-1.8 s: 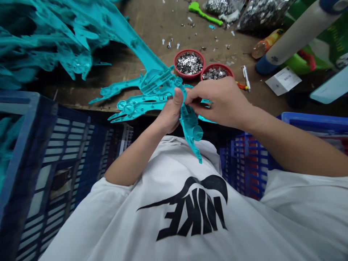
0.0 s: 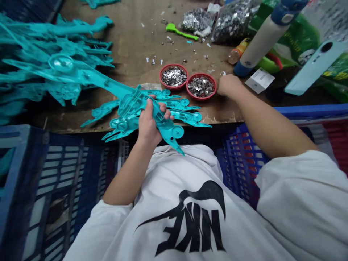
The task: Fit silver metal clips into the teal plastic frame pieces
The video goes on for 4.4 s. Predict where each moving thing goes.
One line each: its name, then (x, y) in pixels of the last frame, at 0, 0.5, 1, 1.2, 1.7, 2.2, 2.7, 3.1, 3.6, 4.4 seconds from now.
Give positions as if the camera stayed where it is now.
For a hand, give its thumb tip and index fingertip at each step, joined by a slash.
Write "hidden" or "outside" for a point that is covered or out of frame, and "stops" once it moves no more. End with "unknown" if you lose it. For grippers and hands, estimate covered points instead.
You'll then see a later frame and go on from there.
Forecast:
teal plastic frame piece: (133, 104) (120, 106) (118, 108) (118, 108) (124, 106) (129, 103) (129, 102) (139, 100) (143, 101) (131, 107)
small orange and yellow screwdriver: hidden (168, 107) (168, 103) (169, 107) (177, 99) (177, 98) (184, 88) (185, 93) (181, 106) (170, 102)
left hand: (145, 87)/(154, 98) (137, 89)/(148, 95) (149, 90)/(143, 94) (150, 92)/(142, 93) (125, 89)/(148, 93) (151, 87)/(154, 88) (166, 94)/(154, 94) (168, 91)/(162, 90) (158, 88)/(171, 95) (132, 90)/(152, 93)
right hand: (218, 87)/(219, 88) (172, 112)/(163, 110) (172, 109)/(163, 106) (172, 111)/(165, 110) (168, 104)/(170, 101) (168, 103)/(173, 106) (163, 97)/(172, 99) (173, 102)/(175, 105) (171, 109)/(168, 110) (168, 107)/(158, 105)

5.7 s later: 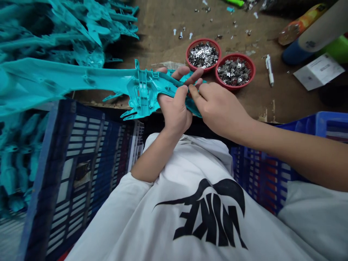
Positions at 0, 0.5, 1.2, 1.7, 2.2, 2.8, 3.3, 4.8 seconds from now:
teal plastic frame piece: (142, 88) (147, 89) (150, 86) (149, 84) (149, 81) (145, 82) (151, 72) outside
small orange and yellow screwdriver: (197, 88) (229, 50) (219, 77) (207, 84) (214, 74) (209, 71) (215, 71) (286, 12)
left hand: (184, 74)/(170, 61) (168, 70)/(171, 55) (191, 75)/(179, 64) (188, 78)/(185, 67) (176, 66)/(179, 59) (187, 55)/(180, 48) (163, 52)/(184, 55) (171, 112)/(175, 105)
right hand: (194, 96)/(183, 90) (208, 68)/(209, 56) (190, 91)/(206, 79) (184, 103)/(197, 88) (197, 76)/(201, 84) (183, 95)/(198, 81) (190, 88)/(203, 80) (251, 35)/(268, 13)

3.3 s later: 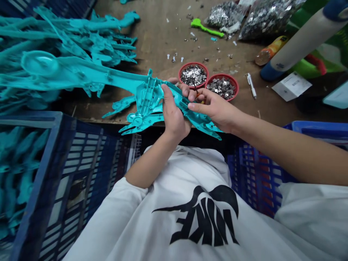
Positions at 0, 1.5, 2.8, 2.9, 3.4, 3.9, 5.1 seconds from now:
teal plastic frame piece: (148, 93) (212, 28) (202, 56) stops
teal plastic frame piece: hidden (178, 120) (181, 125) (183, 127) (180, 123) (177, 123) (173, 120)
small orange and yellow screwdriver: (199, 96) (253, 47) hidden hidden (243, 82) stops
left hand: (157, 79)/(175, 81) (167, 125)/(170, 119) (164, 125)/(170, 120) (164, 126)/(171, 120) (164, 122)/(171, 116) (163, 125)/(168, 115) (191, 131)/(194, 119)
right hand: (181, 108)/(193, 99) (230, 62)/(242, 46) (193, 78)/(193, 80) (195, 78)/(195, 80) (196, 76)/(196, 79) (200, 70)/(197, 72) (199, 120)/(198, 119)

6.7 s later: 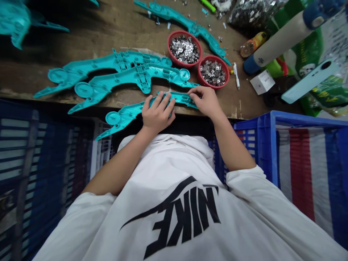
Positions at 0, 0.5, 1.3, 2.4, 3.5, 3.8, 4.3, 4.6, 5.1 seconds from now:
teal plastic frame piece: (160, 102) (160, 101) (158, 103) (159, 105) (151, 95) (152, 95) (149, 98) (157, 103) (159, 102)
small orange and yellow screwdriver: (231, 71) (231, 71) (231, 71) (231, 71) (231, 71) (231, 71) (233, 69) (234, 68) (240, 70)
left hand: (172, 110)/(176, 100) (172, 110)/(176, 100) (172, 110)/(176, 102) (171, 113)/(176, 105) (170, 107)/(172, 105) (169, 106)/(173, 105) (168, 108)/(173, 104) (174, 113)/(181, 110) (174, 109)/(180, 107)
right hand: (190, 95)/(183, 96) (189, 95)/(183, 96) (188, 101)/(183, 103) unknown

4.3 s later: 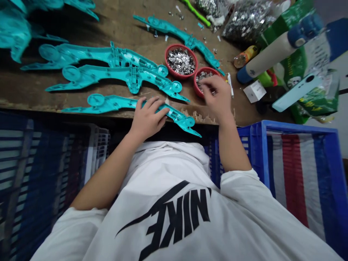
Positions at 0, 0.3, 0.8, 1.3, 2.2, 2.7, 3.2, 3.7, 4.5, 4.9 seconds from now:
teal plastic frame piece: (147, 107) (155, 111) (157, 110) (155, 109) (155, 108) (154, 106) (152, 105) (154, 106) (155, 106) (156, 111)
small orange and yellow screwdriver: (227, 78) (228, 77) (234, 80) (188, 111) (185, 112) (186, 92) (186, 99) hidden hidden hidden
left hand: (165, 116)/(170, 112) (171, 121)/(178, 118) (171, 117)/(177, 115) (171, 116)/(177, 112) (170, 113)/(177, 103) (169, 114)/(177, 105) (170, 113)/(177, 105) (171, 113)/(177, 105) (170, 114)/(178, 106) (170, 116)/(175, 108)
right hand: (201, 84)/(196, 84) (223, 76)/(223, 73) (235, 84)/(230, 82) (190, 113)/(186, 111) (188, 114)/(185, 115) (183, 93)/(182, 91) (180, 100)/(179, 97) unknown

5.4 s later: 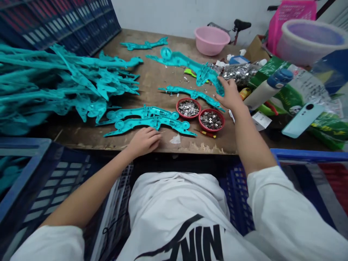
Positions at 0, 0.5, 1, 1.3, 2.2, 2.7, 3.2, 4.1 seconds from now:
teal plastic frame piece: (194, 94) (193, 92) (212, 88) (212, 89) stops
teal plastic frame piece: (203, 75) (196, 90) (214, 85) (215, 86) stops
teal plastic frame piece: (154, 123) (154, 123) (154, 123) (154, 123) (169, 139) (171, 137) (172, 136) (168, 136)
left hand: (159, 139)/(161, 140) (156, 142)/(160, 142) (156, 141)/(159, 141) (155, 140)/(159, 139) (172, 148)/(171, 139) (174, 144)/(175, 134) (183, 148)/(184, 135) (183, 147)/(185, 135)
right hand: (212, 94)/(217, 78) (207, 101)/(207, 91) (220, 98)/(226, 90) (222, 99)/(227, 90) (209, 120)/(208, 118) (215, 115)/(210, 114) (194, 135)/(191, 134) (193, 133)/(188, 133)

